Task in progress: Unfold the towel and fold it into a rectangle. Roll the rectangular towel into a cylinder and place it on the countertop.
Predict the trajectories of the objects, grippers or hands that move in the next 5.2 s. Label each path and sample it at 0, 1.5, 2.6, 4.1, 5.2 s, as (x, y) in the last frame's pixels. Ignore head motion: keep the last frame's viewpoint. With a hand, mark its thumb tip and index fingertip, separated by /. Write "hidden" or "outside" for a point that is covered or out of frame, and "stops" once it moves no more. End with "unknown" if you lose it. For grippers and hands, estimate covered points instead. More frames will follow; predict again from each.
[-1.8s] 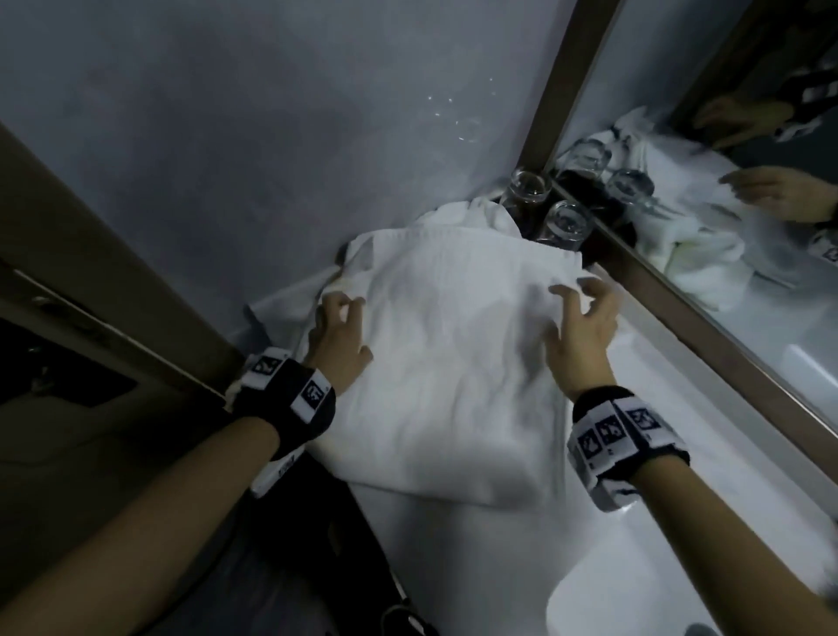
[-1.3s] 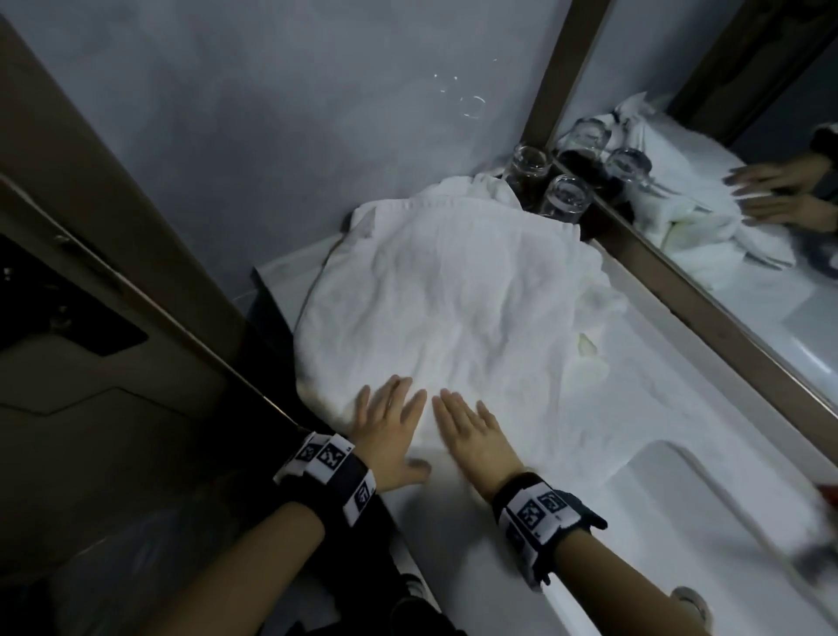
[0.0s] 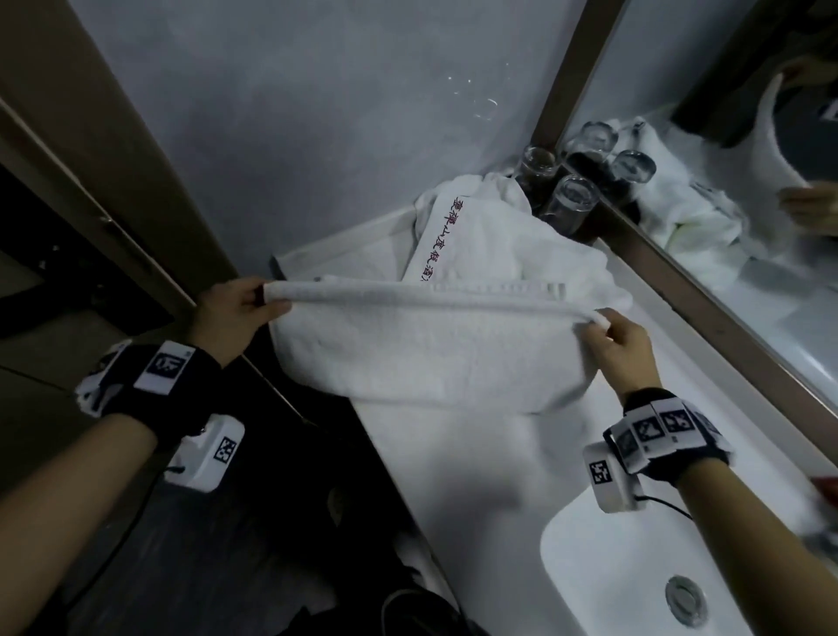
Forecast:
white towel with red lettering: (432, 344) (492, 291) (418, 368) (437, 381) (426, 404)
left hand: (287, 304)/(285, 293) (380, 233)/(381, 236) (451, 455)/(449, 395) (403, 352)/(423, 306) (324, 392)/(338, 348)
right hand: (581, 326)/(577, 335) (574, 290)/(586, 278) (457, 522)/(485, 410) (517, 425)/(539, 396) (426, 506)/(403, 497)

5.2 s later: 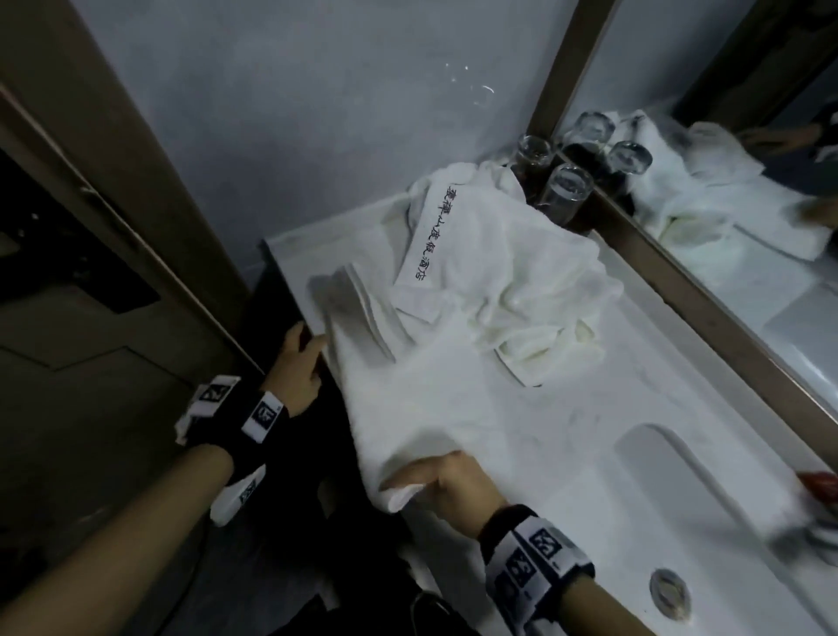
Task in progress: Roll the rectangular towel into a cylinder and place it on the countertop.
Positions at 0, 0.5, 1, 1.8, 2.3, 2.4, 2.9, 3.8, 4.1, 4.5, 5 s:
white towel with red lettering: (412, 387) (417, 417) (414, 386) (416, 402) (410, 396) (409, 394) (407, 390) (405, 369) (403, 368) (405, 371) (407, 412)
left hand: (311, 373)/(327, 330) (385, 406)/(394, 375) (403, 409)/(413, 364) (412, 546)/(414, 497) (369, 484)/(354, 476) (369, 482)/(352, 458) (399, 505)/(409, 508) (373, 430)/(386, 423) (372, 451)/(381, 441) (372, 446)/(381, 400) (365, 457)/(359, 423)
right hand: (408, 488)/(385, 478) (408, 522)/(388, 509) (413, 516)/(400, 497) (501, 511)/(467, 487) (473, 458)/(479, 448) (470, 453)/(481, 443) (479, 474)/(454, 454) (459, 401)/(477, 399) (463, 418)/(456, 411) (457, 436)/(449, 396) (464, 436)/(478, 410)

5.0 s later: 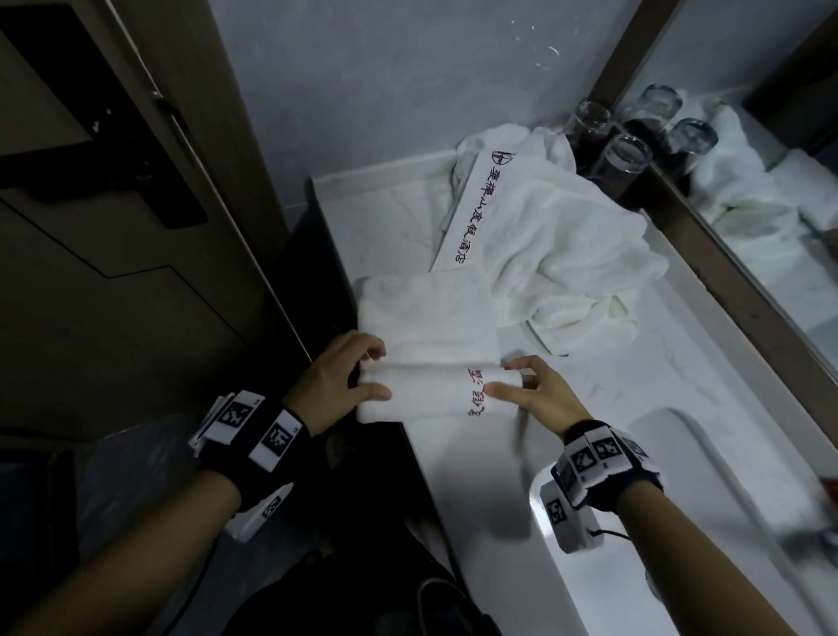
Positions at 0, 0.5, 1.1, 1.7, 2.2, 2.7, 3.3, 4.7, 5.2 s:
white towel with red lettering: (432, 357) (427, 344) (427, 334) (410, 308) (413, 295) (420, 241) (388, 209) (410, 199) (395, 200)
left hand: (387, 392)/(384, 360) (377, 413)/(377, 373) (373, 332)/(371, 303) (439, 323)/(405, 322) (381, 305)/(411, 316) (357, 202)/(387, 228) (329, 160)/(358, 187) (387, 186)/(374, 173) (373, 192)/(357, 177)
right hand: (485, 387)/(500, 367) (471, 358)/(487, 352) (469, 357)/(481, 351) (438, 336)/(436, 372) (459, 269)/(410, 293) (478, 200)/(421, 196) (392, 187)/(409, 171) (445, 166)/(463, 183) (472, 172)/(471, 152)

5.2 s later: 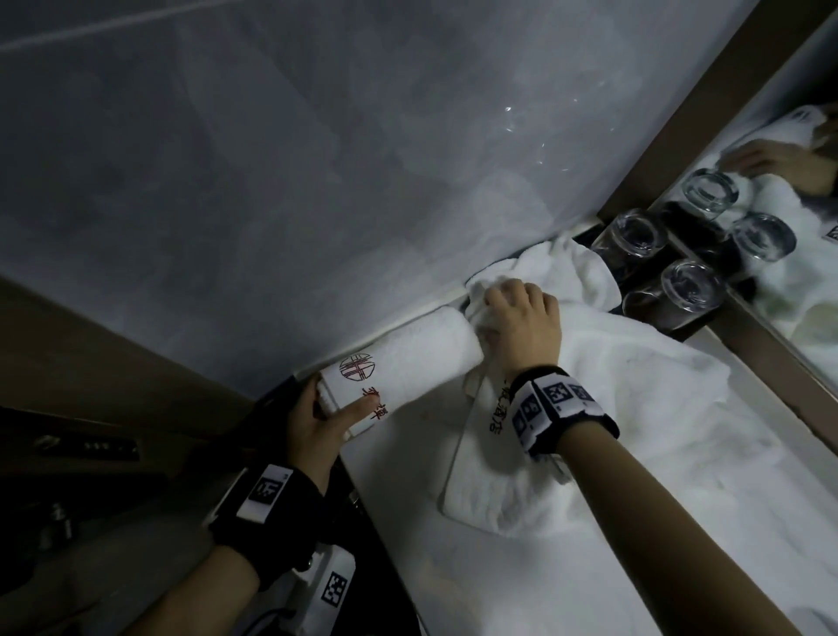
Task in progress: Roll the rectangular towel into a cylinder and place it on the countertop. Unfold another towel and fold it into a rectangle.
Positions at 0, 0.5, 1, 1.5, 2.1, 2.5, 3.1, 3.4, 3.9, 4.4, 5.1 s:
white towel with red lettering: (402, 367) (409, 362) (426, 346) (426, 349) (441, 350) (433, 361) stops
white towel with red lettering: (615, 413) (597, 423) (641, 416) (641, 416) (610, 438) (608, 530) outside outside outside outside outside
small crumpled white towel: (557, 273) (564, 297) (565, 311) stops
left hand: (379, 402)/(353, 369) (388, 395)/(363, 366) (412, 371)/(370, 364) (394, 409)/(386, 371) (437, 433)/(445, 383) (569, 523)/(563, 444) (413, 589)/(464, 550) outside (546, 616)/(522, 550) outside/(657, 623) (551, 582)/(540, 546)
right hand: (493, 325)/(488, 296) (599, 322)/(586, 297) (463, 368)/(475, 304) (481, 369)/(468, 322) (612, 410)/(605, 372) (625, 460)/(624, 463) (590, 559)/(526, 583) (559, 587)/(554, 543) outside (622, 557)/(614, 531) outside/(594, 541)

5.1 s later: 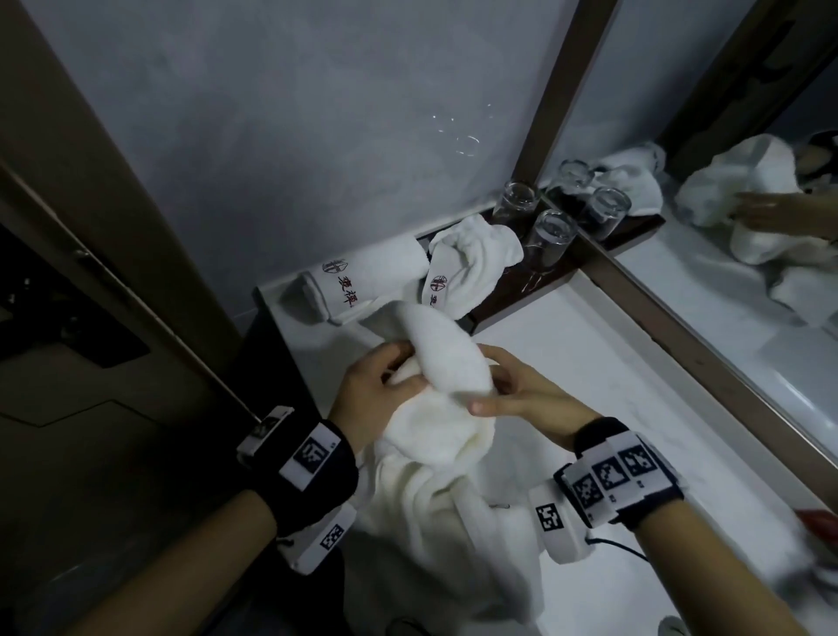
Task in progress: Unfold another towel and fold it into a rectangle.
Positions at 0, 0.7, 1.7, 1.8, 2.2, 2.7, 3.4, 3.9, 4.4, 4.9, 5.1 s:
white towel with red lettering: (445, 459) (447, 458) (449, 435) (446, 428) (443, 426) (426, 417) (425, 422) (433, 433) (435, 431) (427, 444) (428, 449)
left hand: (427, 375)/(421, 354) (424, 379)/(426, 352) (381, 346)/(388, 331) (371, 326)/(378, 325) (335, 301)/(347, 285) (344, 378)/(333, 336) (437, 587)/(426, 508) (458, 530)/(455, 486) (390, 457)/(398, 479) (426, 478)/(390, 432) (463, 585)/(431, 465)
right hand: (462, 412)/(458, 350) (459, 364)/(488, 345) (531, 323)/(533, 284) (532, 320)/(534, 294) (528, 318)/(536, 316) (484, 369)/(516, 342) (488, 612)/(477, 475) (477, 465)/(456, 489) (504, 521)/(440, 453) (462, 504)/(442, 483) (452, 523)/(450, 526)

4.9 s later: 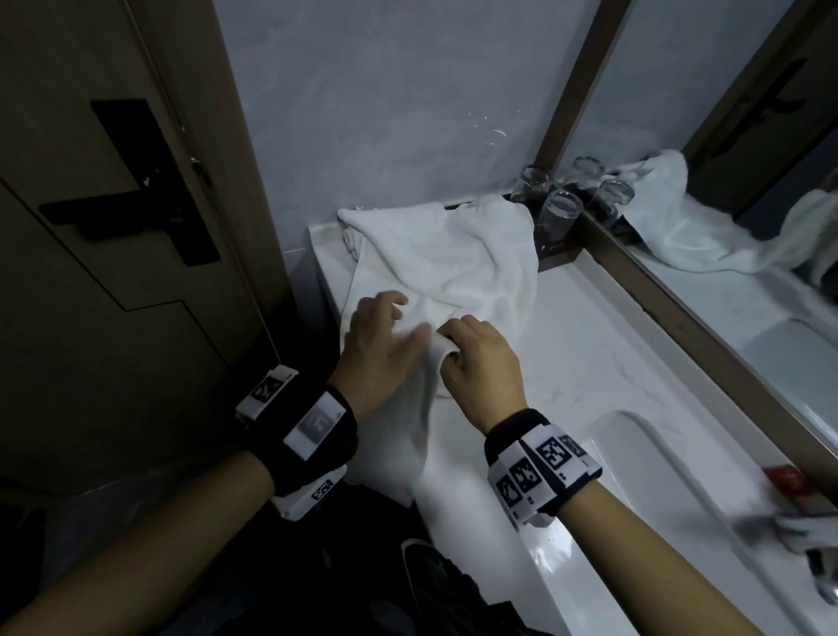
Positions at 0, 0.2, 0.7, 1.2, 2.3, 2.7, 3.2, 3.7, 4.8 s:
white towel with red lettering: (432, 315) (433, 307) (433, 307) (427, 329) (423, 370) (436, 315) (432, 296) (439, 282) (438, 263)
left hand: (429, 327)/(405, 300) (447, 405)/(433, 324) (337, 357)/(341, 359) (321, 380)/(302, 377) (282, 331)/(283, 343) (313, 233)/(304, 247) (367, 202)/(372, 186) (478, 212)/(490, 189) (479, 224)/(471, 206)
right hand: (453, 356)/(440, 345) (444, 348)/(442, 356) (473, 339)/(474, 338) (513, 332)/(501, 326) (545, 388)/(554, 385) (576, 298)/(576, 286) (542, 240)/(549, 242) (502, 223)/(512, 228) (495, 187)/(501, 188)

